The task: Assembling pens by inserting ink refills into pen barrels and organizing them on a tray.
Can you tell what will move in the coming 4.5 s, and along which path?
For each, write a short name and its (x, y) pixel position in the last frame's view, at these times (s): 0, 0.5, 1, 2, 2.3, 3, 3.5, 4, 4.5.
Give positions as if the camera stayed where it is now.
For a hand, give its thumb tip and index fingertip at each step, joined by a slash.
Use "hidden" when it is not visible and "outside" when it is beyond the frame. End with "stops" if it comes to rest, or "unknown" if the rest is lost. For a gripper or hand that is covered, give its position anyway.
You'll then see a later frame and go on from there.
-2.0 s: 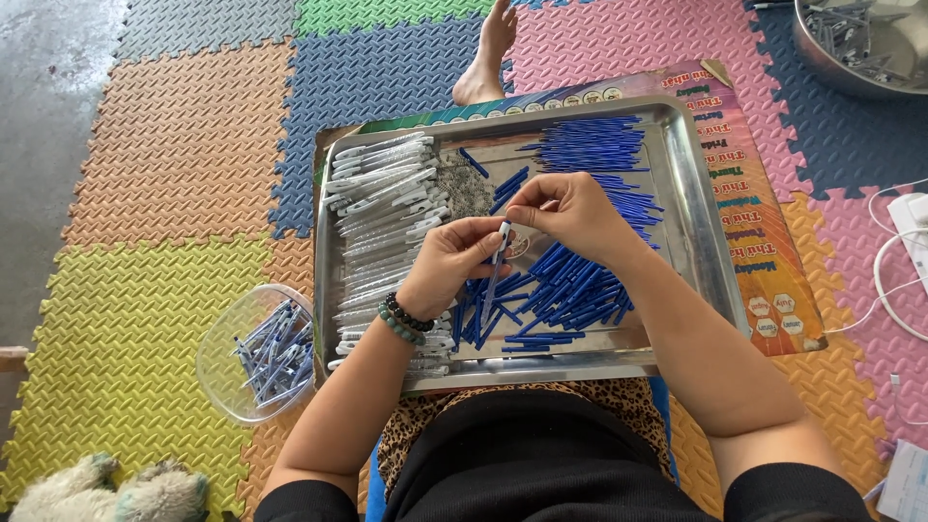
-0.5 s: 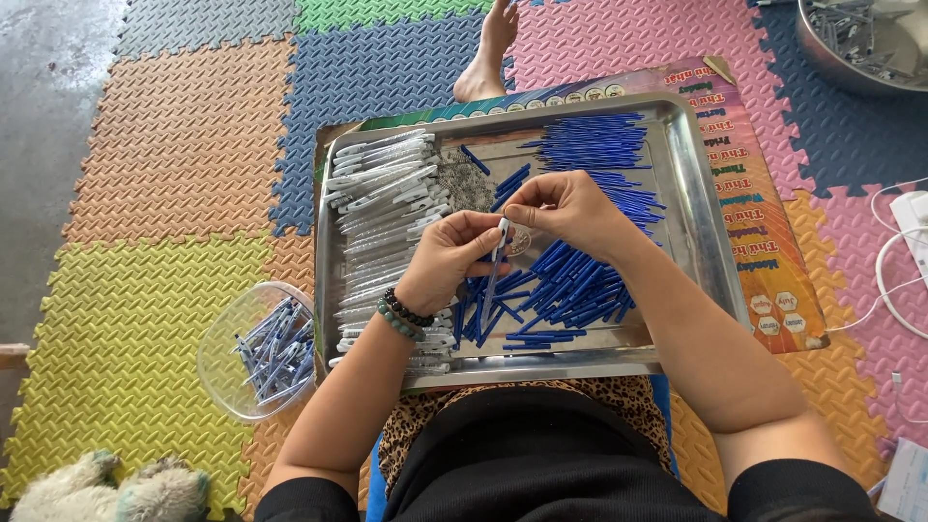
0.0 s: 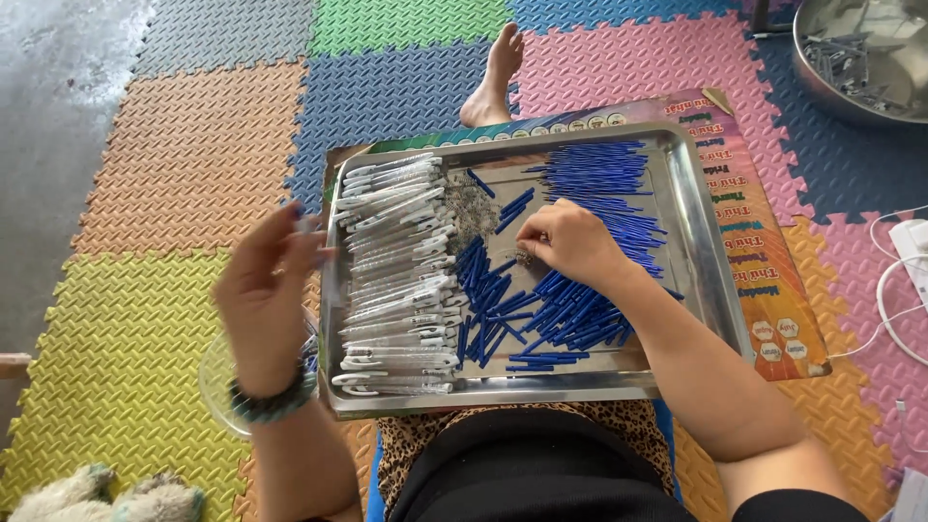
white translucent pen barrel: hidden hidden (405, 290) (506, 268) (503, 268) (495, 262) (491, 265) (493, 271) (497, 277)
thin blue ink refill: hidden hidden hidden hidden hidden hidden (571, 225) (526, 209) (533, 214)
left hand: (307, 238)/(291, 205) (264, 310)/(257, 297) (399, 306)/(406, 297) (503, 263)/(512, 228) (500, 261)/(509, 227) (495, 256)/(499, 220) (490, 247)/(495, 225) (495, 251)/(493, 214) (497, 258)/(502, 220)
right hand: (522, 245)/(523, 243) (520, 258)/(522, 255) (528, 233)/(512, 220) (527, 211)/(528, 196) (525, 212)/(526, 198) (589, 229)/(589, 222) (584, 228)/(584, 227) (541, 207)/(527, 201) (550, 200)/(540, 197)

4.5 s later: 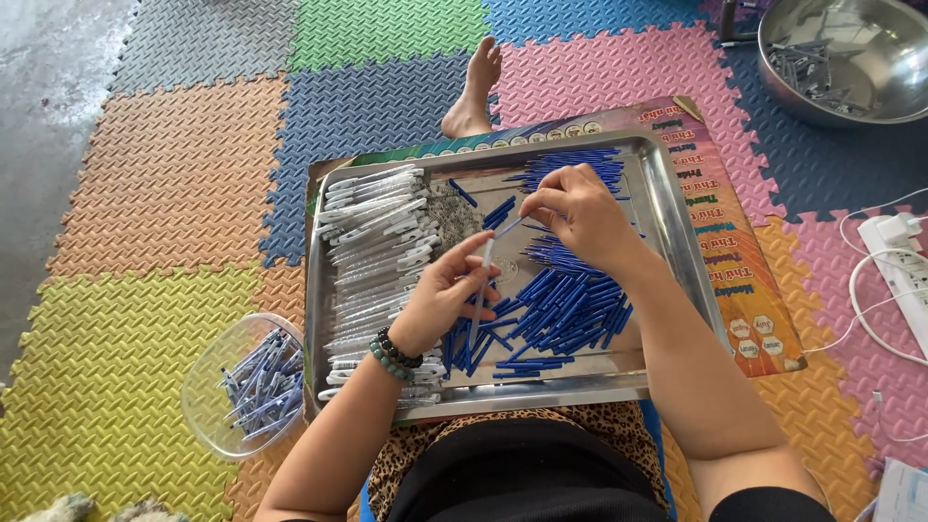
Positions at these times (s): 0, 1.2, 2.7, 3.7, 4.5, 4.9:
short blue pen tube: hidden hidden (497, 230) (499, 236) (493, 256) (493, 255)
left hand: (481, 268)/(485, 231) (464, 256)/(464, 216) (477, 269)/(481, 229) (480, 270)/(491, 244) stops
right hand: (531, 211)/(521, 209) (494, 227)/(490, 221) (514, 219)/(503, 214) (507, 225)/(504, 216) (501, 244)/(497, 237) (498, 242)/(494, 238)

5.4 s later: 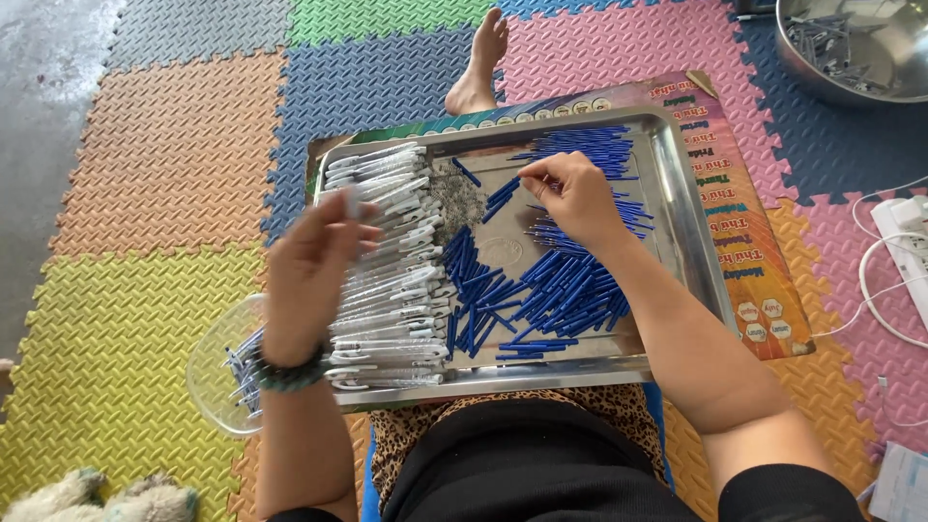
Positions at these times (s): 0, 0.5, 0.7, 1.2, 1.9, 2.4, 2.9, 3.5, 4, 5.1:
white translucent pen barrel: hidden hidden hidden (402, 274) (477, 259) (481, 259) (475, 268) (476, 270) (478, 273) (477, 262)
thin blue ink refill: hidden hidden hidden hidden hidden hidden hidden (560, 202) (506, 220) hidden
left hand: (351, 223)/(351, 187) (266, 289)/(248, 267) (339, 268)/(341, 250) (417, 278)/(414, 269) (478, 237)/(484, 219) (483, 244)/(489, 226) (478, 241)/(480, 214) (478, 241)/(477, 211) (483, 245)/(485, 218) (470, 232)/(464, 189)
right hand: (524, 180)/(518, 175) (470, 230)/(465, 225) (480, 229)/(485, 228) (501, 216)/(498, 213) (508, 204)/(499, 202) (506, 214)/(497, 208) (560, 215)/(560, 208) (567, 200)/(567, 197) (518, 213)/(508, 209) (515, 231)/(515, 225)

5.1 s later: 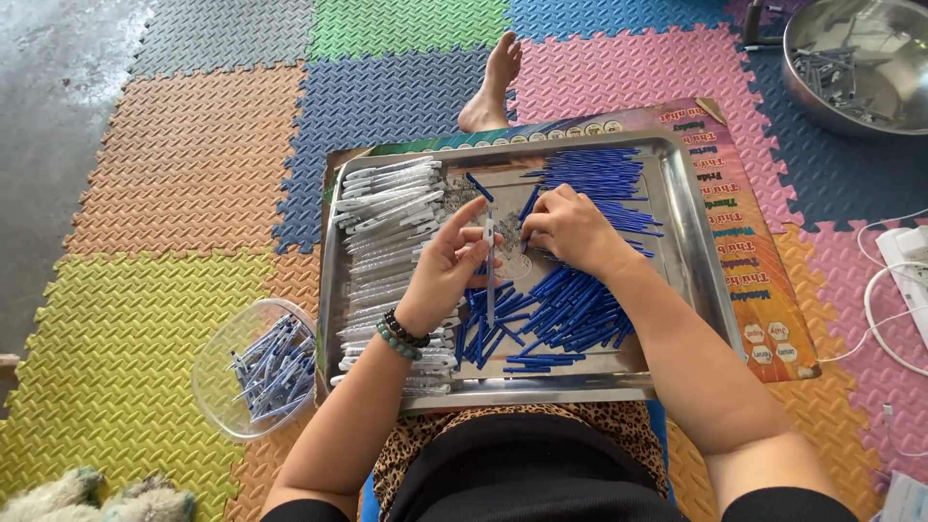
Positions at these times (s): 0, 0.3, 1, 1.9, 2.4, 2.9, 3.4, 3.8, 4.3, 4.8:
white translucent pen barrel: (490, 270) (489, 267) (480, 246) (501, 272) (493, 274) (491, 273) (494, 269) (492, 272) (475, 258) (470, 253)
short blue pen tube: (525, 241) (539, 199) (545, 196) (520, 212) (512, 224) (504, 237) (506, 233) (497, 227) (467, 207) (461, 203)
left hand: (485, 240)/(480, 198) (482, 237)/(483, 202) (462, 217)/(457, 183) (504, 250)/(508, 227) (494, 244)/(505, 229) (494, 242)/(503, 227) (498, 240)/(505, 226) (490, 240)/(494, 207) (464, 229)/(461, 184) (457, 224)/(452, 179)
right hand: (527, 240)/(527, 235) (531, 209)/(537, 200) (541, 191)/(540, 167) (532, 192)/(529, 183) (521, 209)/(516, 207) (511, 216)/(514, 221) (509, 215)/(512, 218) (633, 84)/(693, 22) (700, 48)/outside (547, 204)/(548, 164)

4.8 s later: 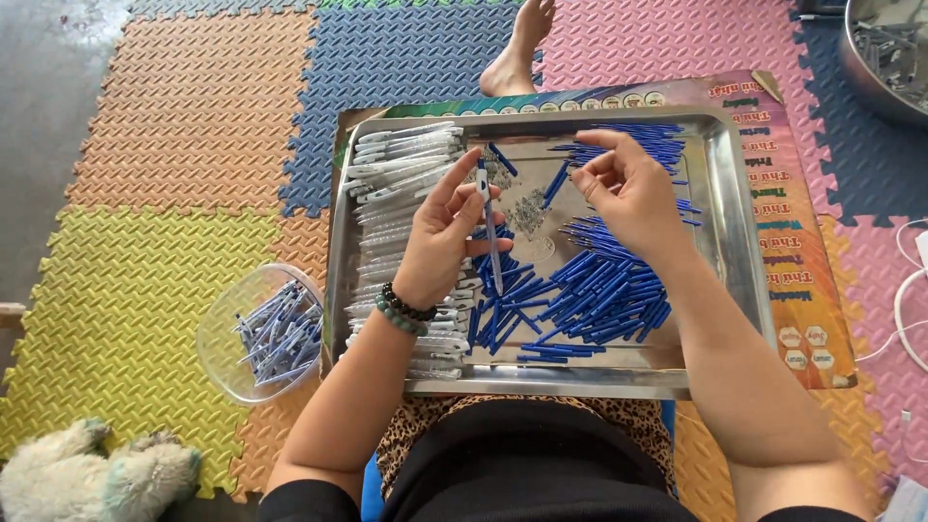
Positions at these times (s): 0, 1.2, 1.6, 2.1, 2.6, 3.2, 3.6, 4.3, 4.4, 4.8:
white translucent pen barrel: hidden hidden hidden (421, 247) (532, 202) (531, 230) (538, 235) (535, 234) (535, 231) (523, 236)
left hand: (478, 197)/(475, 149) (306, 238)/(304, 215) (434, 274)/(433, 261) (434, 270)/(434, 247) (527, 219)/(529, 146) (529, 241)/(528, 182) (537, 250)/(540, 190) (538, 254)/(537, 195) (537, 251)/(536, 191) (531, 238)/(522, 172)
right hand: (575, 181)/(579, 137) (538, 217)/(535, 208) (553, 187)/(558, 186) (706, 56)/(712, 50) (619, 135)/(630, 117) (562, 169)/(572, 152) (559, 182)/(563, 166) (640, 128)/(754, 39) (696, 110)/(772, 29) (629, 201)/(631, 184)

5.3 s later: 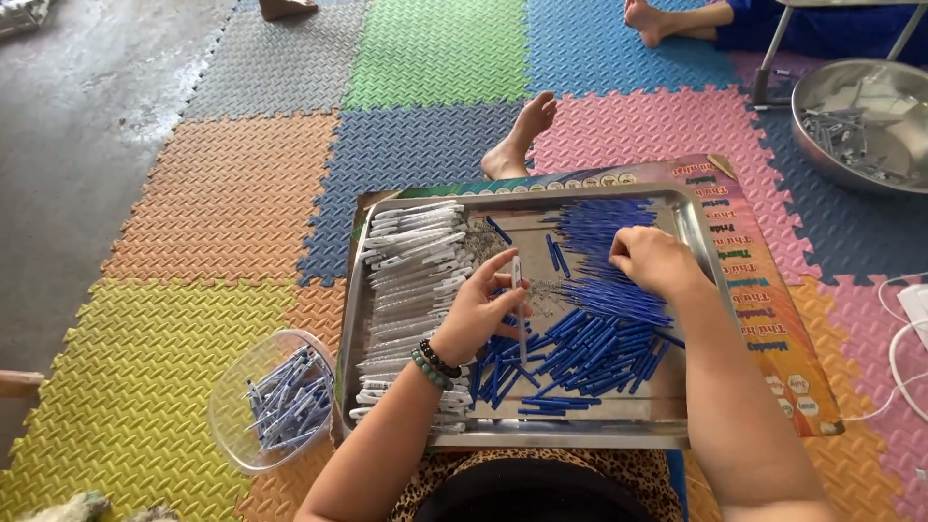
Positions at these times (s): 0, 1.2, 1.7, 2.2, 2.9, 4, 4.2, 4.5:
thin blue ink refill: (609, 264) (550, 285) hidden hidden hidden hidden hidden hidden
short blue pen tube: (561, 260) hidden (553, 254) (559, 263) (675, 189) (546, 240) stops
left hand: (521, 290)/(513, 249) (534, 322)/(543, 280) (516, 290)/(501, 232) (514, 284)/(497, 233) (524, 292)/(512, 243) (528, 294)/(524, 254) (528, 296)/(524, 257) (533, 299)/(530, 260)
right hand: (617, 263)/(619, 260) (554, 268)/(539, 268) (560, 264)/(550, 251) (570, 271)/(549, 235) (675, 186)/(701, 148) (542, 255)/(537, 218) (536, 265)/(535, 220) (539, 257)/(542, 217)

